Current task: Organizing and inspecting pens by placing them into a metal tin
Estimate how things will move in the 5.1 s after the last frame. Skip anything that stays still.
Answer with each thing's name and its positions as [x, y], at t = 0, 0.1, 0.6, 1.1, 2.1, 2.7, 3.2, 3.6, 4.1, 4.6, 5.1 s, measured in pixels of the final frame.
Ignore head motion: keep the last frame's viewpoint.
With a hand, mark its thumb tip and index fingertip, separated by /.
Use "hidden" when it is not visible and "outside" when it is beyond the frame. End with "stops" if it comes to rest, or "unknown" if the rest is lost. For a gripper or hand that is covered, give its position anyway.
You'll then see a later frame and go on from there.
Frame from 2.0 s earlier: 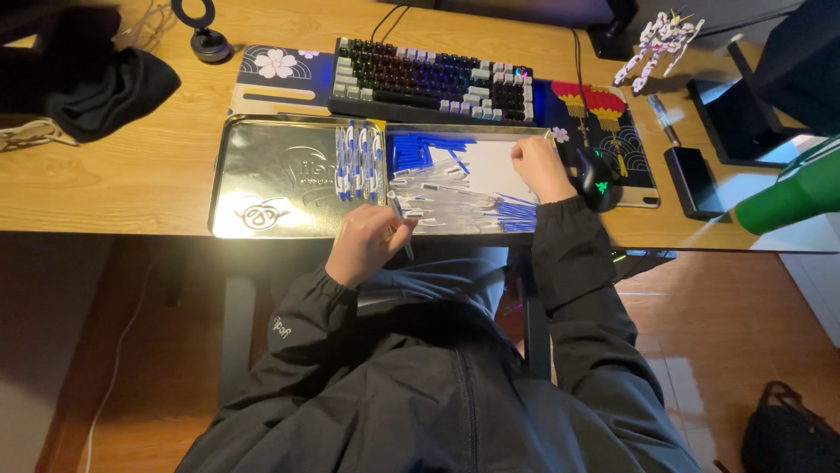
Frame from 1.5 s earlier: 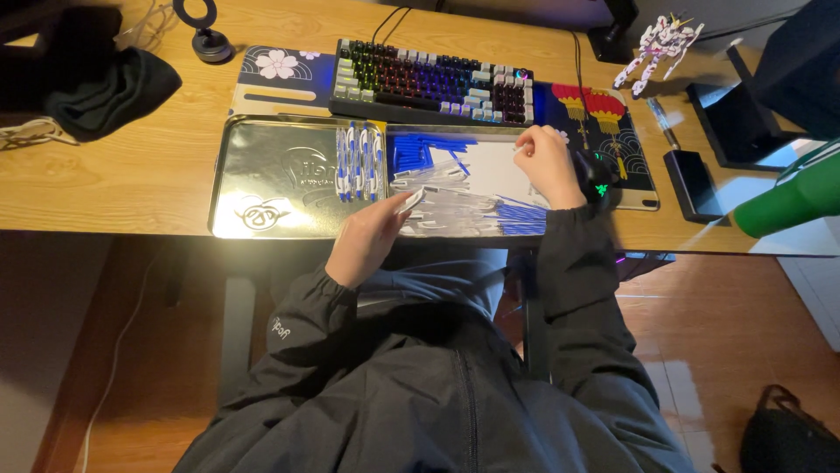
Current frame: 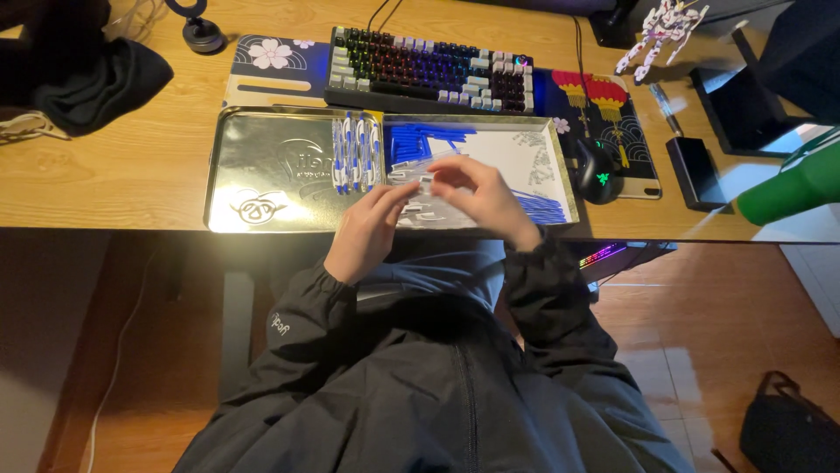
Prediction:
clear pen barrel with white clip and blue grip: [404, 191] [404, 189] [401, 190] [402, 188] [402, 192] [411, 221] [403, 221] [396, 213] [404, 212] [392, 201] [385, 209]
thin blue ink refill: hidden hidden hidden hidden [499, 192] [472, 202] [465, 203] [458, 202] [448, 205] hidden hidden
left hand: [399, 203]/[422, 185] [398, 203]/[420, 182] [393, 202]/[415, 181] [396, 204]/[416, 184] [400, 207]/[422, 187] [430, 226]/[436, 212] [424, 219]/[426, 213] [414, 206]/[416, 204] [417, 211]/[419, 200] [409, 202]/[406, 184] [405, 203]/[407, 194]
right hand: [428, 191]/[423, 167] [442, 179]/[439, 168] [527, 211]/[532, 206] [524, 224]/[527, 217] [499, 185]/[488, 179] [476, 196]/[475, 195] [480, 195]/[479, 191] [477, 196]/[470, 199] [455, 199]/[451, 196] [456, 121]/[453, 124] [459, 145]/[460, 144]

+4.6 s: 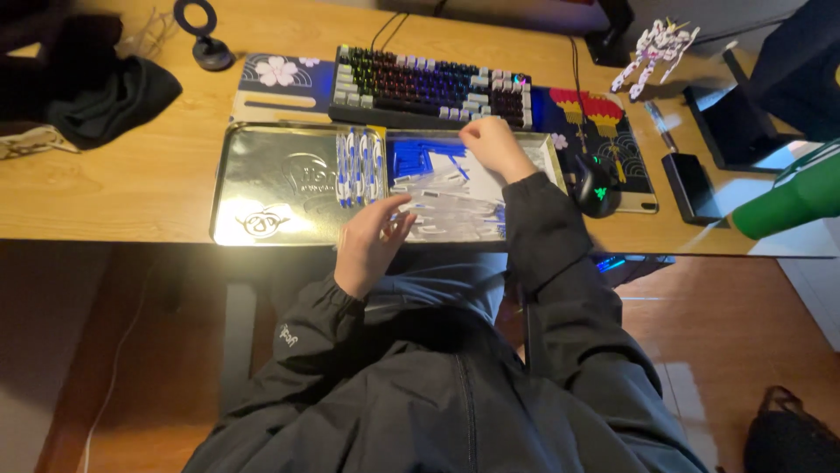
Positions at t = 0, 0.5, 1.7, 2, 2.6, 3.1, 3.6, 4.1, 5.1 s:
clear pen barrel with white clip and blue grip: [398, 214] [391, 222] [391, 221] [389, 224] [390, 221] [391, 219] [391, 219] [404, 220] [441, 240]
blue pen plunger: hidden hidden [432, 188] [429, 195] [419, 204] [418, 206] [416, 208] [419, 212] hidden
left hand: [414, 215]/[412, 198] [410, 216]/[413, 207] [412, 214]/[406, 199] [410, 214]/[409, 206] [407, 211]/[407, 207] [407, 212]/[408, 207] [408, 211]/[409, 208] [417, 219]/[416, 207] [438, 241]/[444, 234]
right hand: [460, 136]/[457, 139] [463, 159]/[464, 158] [414, 201]/[415, 195] [411, 210]/[413, 206] [424, 197]/[422, 191] [421, 205]/[419, 198] [420, 208]/[418, 198] [424, 215]/[422, 207] [436, 264]/[451, 178]

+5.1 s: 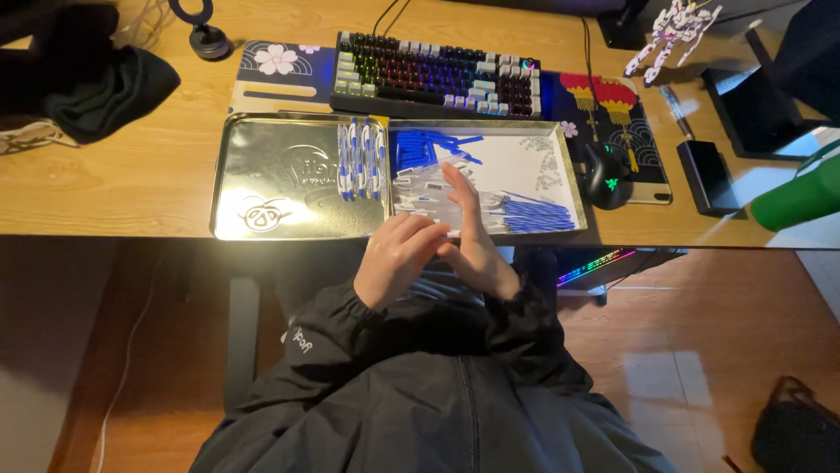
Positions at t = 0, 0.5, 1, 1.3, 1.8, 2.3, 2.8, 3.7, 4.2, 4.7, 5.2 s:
clear pen barrel with white clip and blue grip: [444, 234] [441, 239] [448, 242] [448, 236] [439, 227] [443, 224] [447, 234] [431, 219] [408, 202] stops
blue pen plunger: hidden hidden [468, 241] [471, 237] [461, 225] [472, 221] [469, 231] [459, 217] [440, 189] stops
left hand: [440, 235]/[446, 228] [443, 231]/[435, 225] [443, 236]/[437, 235] [444, 237]/[449, 229] [435, 227]/[437, 224] [427, 229]/[437, 217] [435, 240]/[444, 227] [417, 223]/[424, 217] [400, 208]/[406, 198] stops
right hand: [438, 260]/[454, 170] [468, 234]/[478, 184] [461, 259]/[473, 183] [477, 248]/[488, 178] [476, 244]/[492, 187] [474, 238]/[490, 185] [439, 255]/[456, 183] [458, 243]/[470, 179] [446, 241]/[457, 186] [441, 243]/[449, 191] [441, 245]/[448, 193]

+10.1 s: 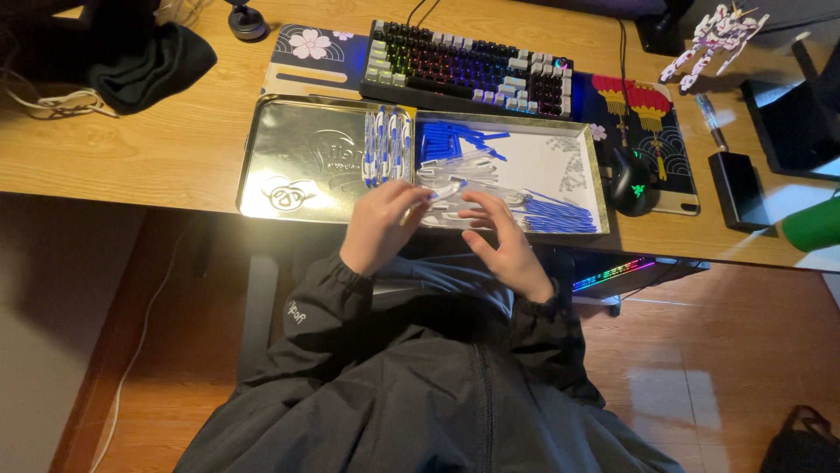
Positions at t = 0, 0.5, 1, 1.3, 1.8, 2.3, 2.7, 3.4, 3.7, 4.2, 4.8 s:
clear pen barrel with white clip and blue grip: [433, 196] [303, 142] [351, 133] [350, 127] [347, 118] [346, 121] [363, 126] [364, 126] [364, 128] [364, 126] [361, 132]
blue pen plunger: [463, 183] [335, 123] [340, 118] [343, 116] [348, 112] hidden hidden hidden hidden hidden hidden
left hand: [426, 202]/[430, 197] [318, 151]/[316, 137] [351, 140]/[346, 143] [346, 138]/[345, 141] [340, 127]/[337, 134] [342, 132]/[342, 130] [365, 136]/[365, 135] [373, 136]/[369, 133] [372, 134]/[369, 132] [377, 133]/[372, 132] [380, 139]/[375, 138]

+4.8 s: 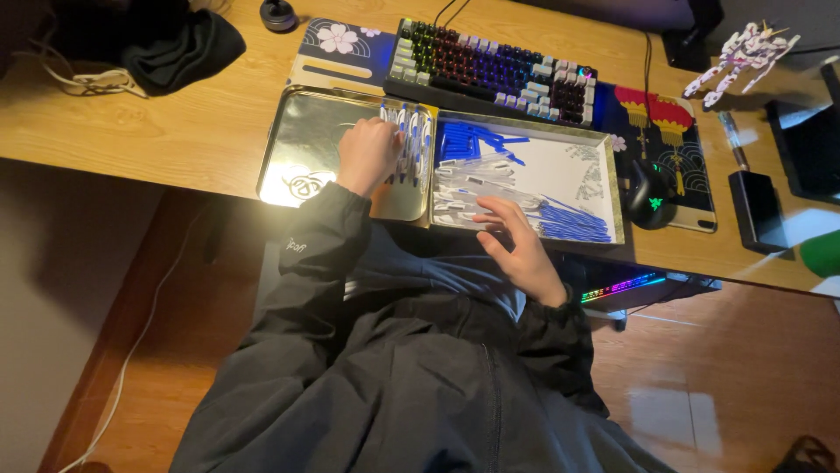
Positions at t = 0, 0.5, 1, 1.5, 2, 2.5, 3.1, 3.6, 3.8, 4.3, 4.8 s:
clear pen barrel with white clip and blue grip: hidden hidden hidden hidden hidden hidden hidden [470, 147] [439, 191] [444, 199] [453, 206]
left hand: [399, 140]/[394, 139] [405, 142]/[402, 139] [426, 158]/[428, 150] [439, 175]/[443, 170] [436, 181]/[441, 179] [433, 188]/[440, 187] [428, 187]/[435, 185] [431, 182]/[438, 159] [453, 192]/[456, 171] [452, 208]/[442, 222] [459, 216]/[444, 229]
right hand: [478, 235]/[478, 202] [478, 236]/[476, 204] [528, 205]/[524, 190] [566, 213]/[567, 206] [569, 211]/[571, 209] [515, 165]/[515, 161] [476, 170]/[478, 162] [478, 158]/[475, 150] [461, 197]/[452, 191] [586, 139]/[581, 137] [573, 149]/[572, 152]

